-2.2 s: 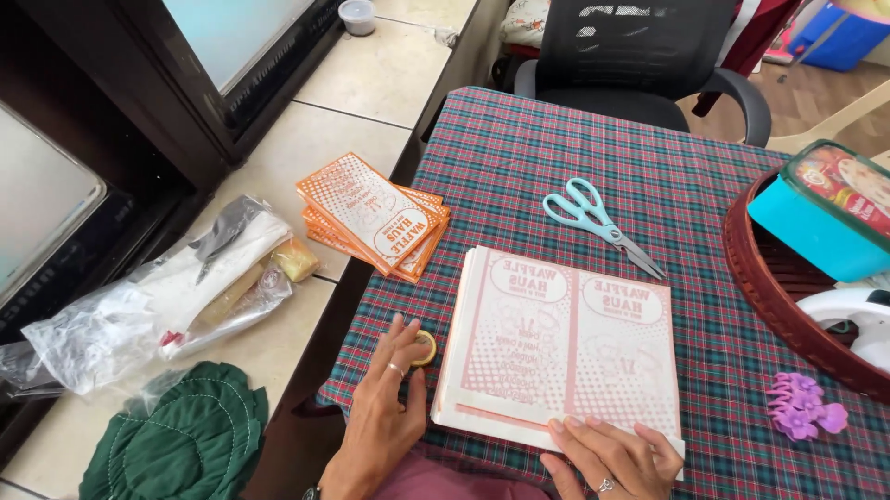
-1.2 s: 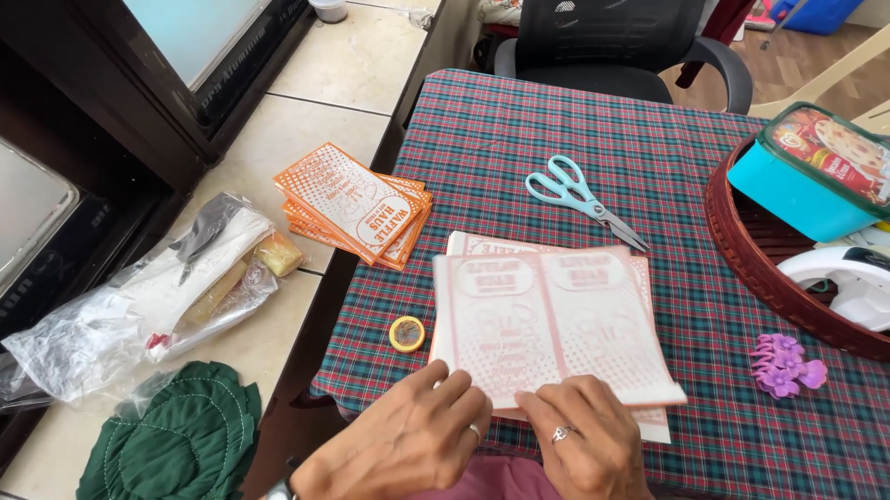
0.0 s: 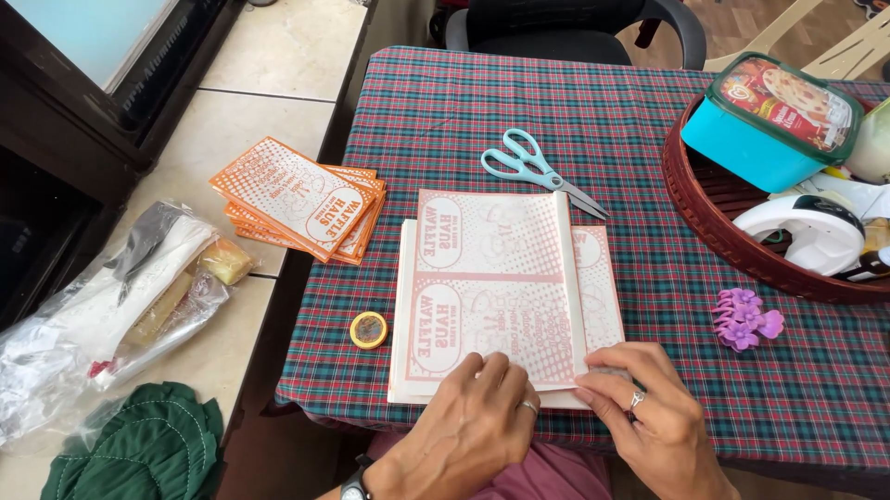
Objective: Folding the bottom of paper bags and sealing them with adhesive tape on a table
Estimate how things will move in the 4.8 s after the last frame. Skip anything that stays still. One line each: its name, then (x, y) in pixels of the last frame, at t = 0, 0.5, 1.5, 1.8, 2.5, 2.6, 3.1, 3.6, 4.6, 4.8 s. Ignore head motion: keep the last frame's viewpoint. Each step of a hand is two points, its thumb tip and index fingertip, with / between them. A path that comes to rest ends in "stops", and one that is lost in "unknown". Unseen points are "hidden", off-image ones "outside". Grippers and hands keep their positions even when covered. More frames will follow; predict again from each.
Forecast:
left hand: (515, 391)/(512, 405) (565, 369)/(545, 373) (557, 370)/(536, 372) (556, 369)/(543, 362) (555, 367)/(545, 359) (553, 366)/(543, 358) (513, 369)/(487, 375) (503, 373)/(470, 376) (426, 365)/(407, 373) (426, 366)/(401, 370)
right hand: (577, 390)/(579, 382) (594, 384)/(592, 373) (588, 379)/(594, 381) (588, 376)/(604, 374) (599, 415)/(581, 399) (600, 410)/(578, 398) (548, 428)/(548, 388) (540, 415)/(538, 382) (542, 410)/(522, 383) (541, 410)/(522, 383)

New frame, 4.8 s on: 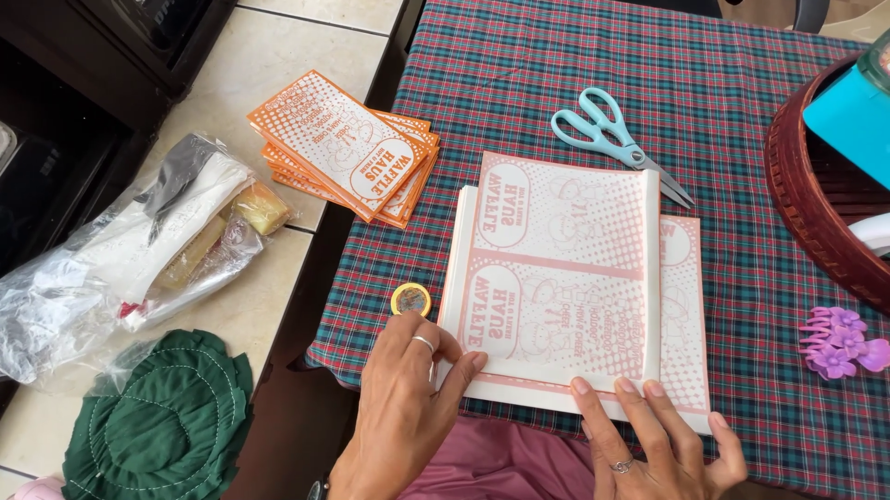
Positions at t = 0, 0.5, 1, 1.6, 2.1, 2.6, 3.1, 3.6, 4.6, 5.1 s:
small yellow tape roll: (410, 300) (410, 300) (410, 300) (420, 298) (391, 333) (413, 330) hidden hidden (625, 393) (668, 394)
left hand: (476, 355)/(449, 356) (500, 420)/(512, 372) (484, 388)/(458, 351) (439, 329)/(440, 309) (415, 368)/(424, 334) (446, 361)/(443, 336) (421, 354)/(426, 325) (428, 359)/(440, 333) (601, 442)/(619, 402) (572, 412)/(569, 380)
right hand: (601, 420)/(580, 386) (607, 416)/(579, 392) (596, 407)/(576, 393) (592, 404)/(575, 390) (601, 410)/(580, 394) (642, 421)/(612, 405) (672, 445)/(641, 400) (669, 442)/(638, 406) (628, 451)/(612, 407) (644, 411)/(660, 403)

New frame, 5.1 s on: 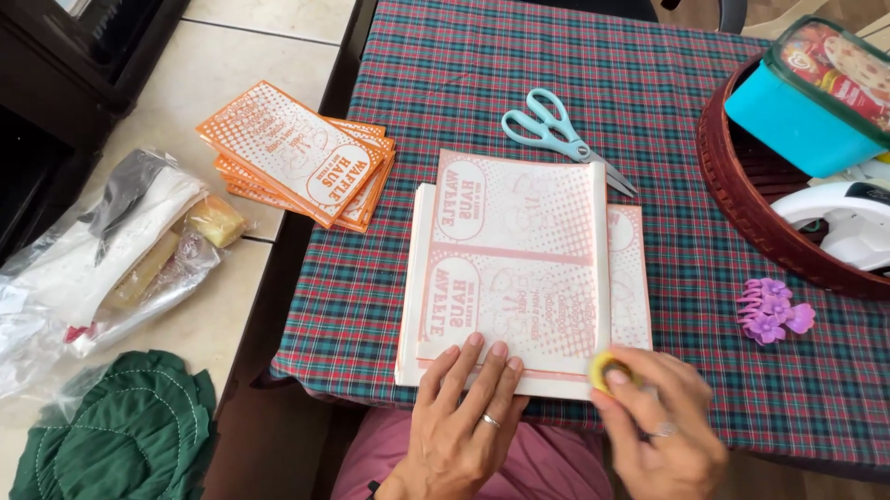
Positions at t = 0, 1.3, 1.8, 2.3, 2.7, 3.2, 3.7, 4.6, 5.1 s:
orange and white Waffle Haus paper bag sheet: (516, 256) (501, 314) (490, 358) (479, 406) (450, 454) (498, 456) (487, 465) (493, 466) (516, 479)
small yellow tape roll: (610, 371) (605, 322) (615, 269) stops
left hand: (527, 398)/(521, 367) (584, 442)/(587, 446) unknown
right hand: (593, 391)/(605, 380) (588, 338)/(601, 331) (621, 317)/(644, 279) (564, 433)/(557, 405) (541, 459)/(539, 430) (571, 493)/(569, 465) (565, 484)/(570, 481) (567, 479)/(565, 477) (582, 472)/(592, 433)

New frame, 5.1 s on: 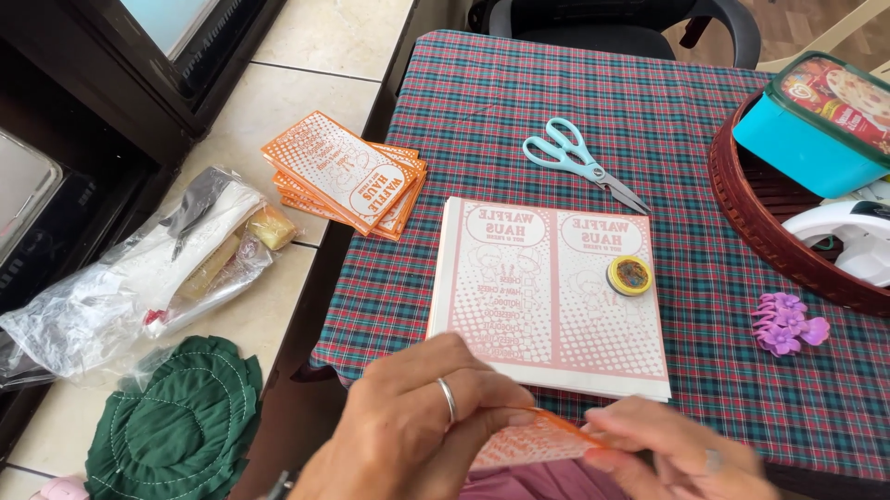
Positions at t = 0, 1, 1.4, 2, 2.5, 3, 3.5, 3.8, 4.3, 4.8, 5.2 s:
orange and white Waffle Haus paper bag sheet: (528, 442) (539, 284) (537, 283) (538, 284) (541, 281) (543, 278) (540, 278) (542, 282) (541, 289) stops
small yellow tape roll: (629, 275) (629, 275) (629, 275) (629, 275) (631, 281) (664, 357) (600, 362) (597, 310) (601, 295) (586, 259) (643, 371)
left hand: (526, 406)/(525, 406) (499, 360)/(494, 357) (490, 357)/(495, 356) (507, 340)/(508, 335) (509, 350)/(505, 341) (510, 347)/(506, 338) (493, 349)/(550, 338) (495, 358)/(552, 351) (503, 368)/(547, 362) (503, 369)/(517, 302) (505, 367)/(514, 296)
right hand: (592, 454)/(600, 415) (580, 376)/(569, 364) (582, 374)/(567, 364) (577, 376)/(569, 367) (620, 299)/(631, 277) (643, 357)/(655, 337) (579, 375)/(586, 341) (577, 330)/(583, 294) (584, 312)/(589, 282) (567, 274)/(572, 248) (623, 387)/(629, 353)

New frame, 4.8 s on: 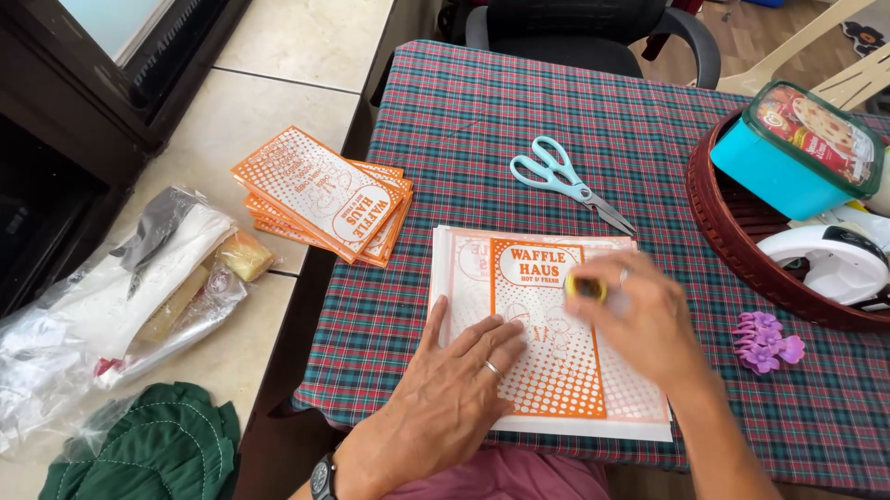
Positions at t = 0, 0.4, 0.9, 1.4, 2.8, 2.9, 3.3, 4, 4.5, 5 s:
orange and white Waffle Haus paper bag sheet: (545, 328) (548, 328) (547, 328) (539, 343) (317, 200) stops
small yellow tape roll: (585, 287) (649, 404) (644, 413) (691, 371) stops
left hand: (509, 408)/(523, 339) (511, 407)/(520, 333) (510, 410)/(523, 339) (541, 429)/(534, 405) (459, 451)/(426, 371) (459, 442)/(431, 381) (468, 432)/(443, 387) (458, 424)/(435, 374) (471, 432)/(445, 379) (461, 427)/(443, 381)
right hand: (568, 305)/(573, 278) (632, 422)/(636, 388) (620, 429)/(630, 397) (674, 371)/(687, 357) (638, 451)/(662, 379) (642, 439)/(661, 377) (638, 430)/(660, 374) (542, 291)/(554, 242) (631, 465)/(657, 362) (633, 437)/(659, 369)

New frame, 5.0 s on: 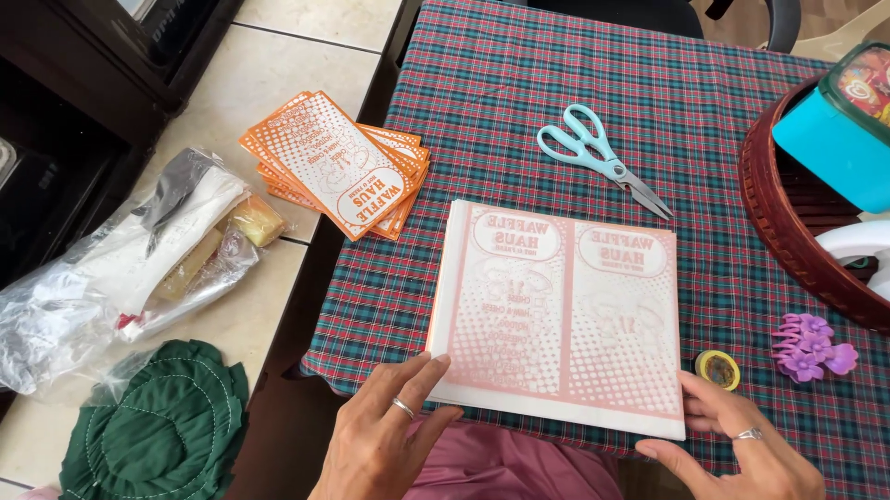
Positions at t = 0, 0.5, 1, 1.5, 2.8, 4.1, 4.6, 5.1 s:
left hand: (459, 408)/(442, 361) (453, 405)/(439, 369) (451, 402)/(436, 381) stops
right hand: (642, 434)/(680, 366) (638, 428)/(671, 381) (640, 423)/(668, 386) (643, 428)/(669, 386) (647, 431)/(663, 395) (653, 433)/(663, 400) (586, 434)/(598, 407) (559, 424)/(564, 407)

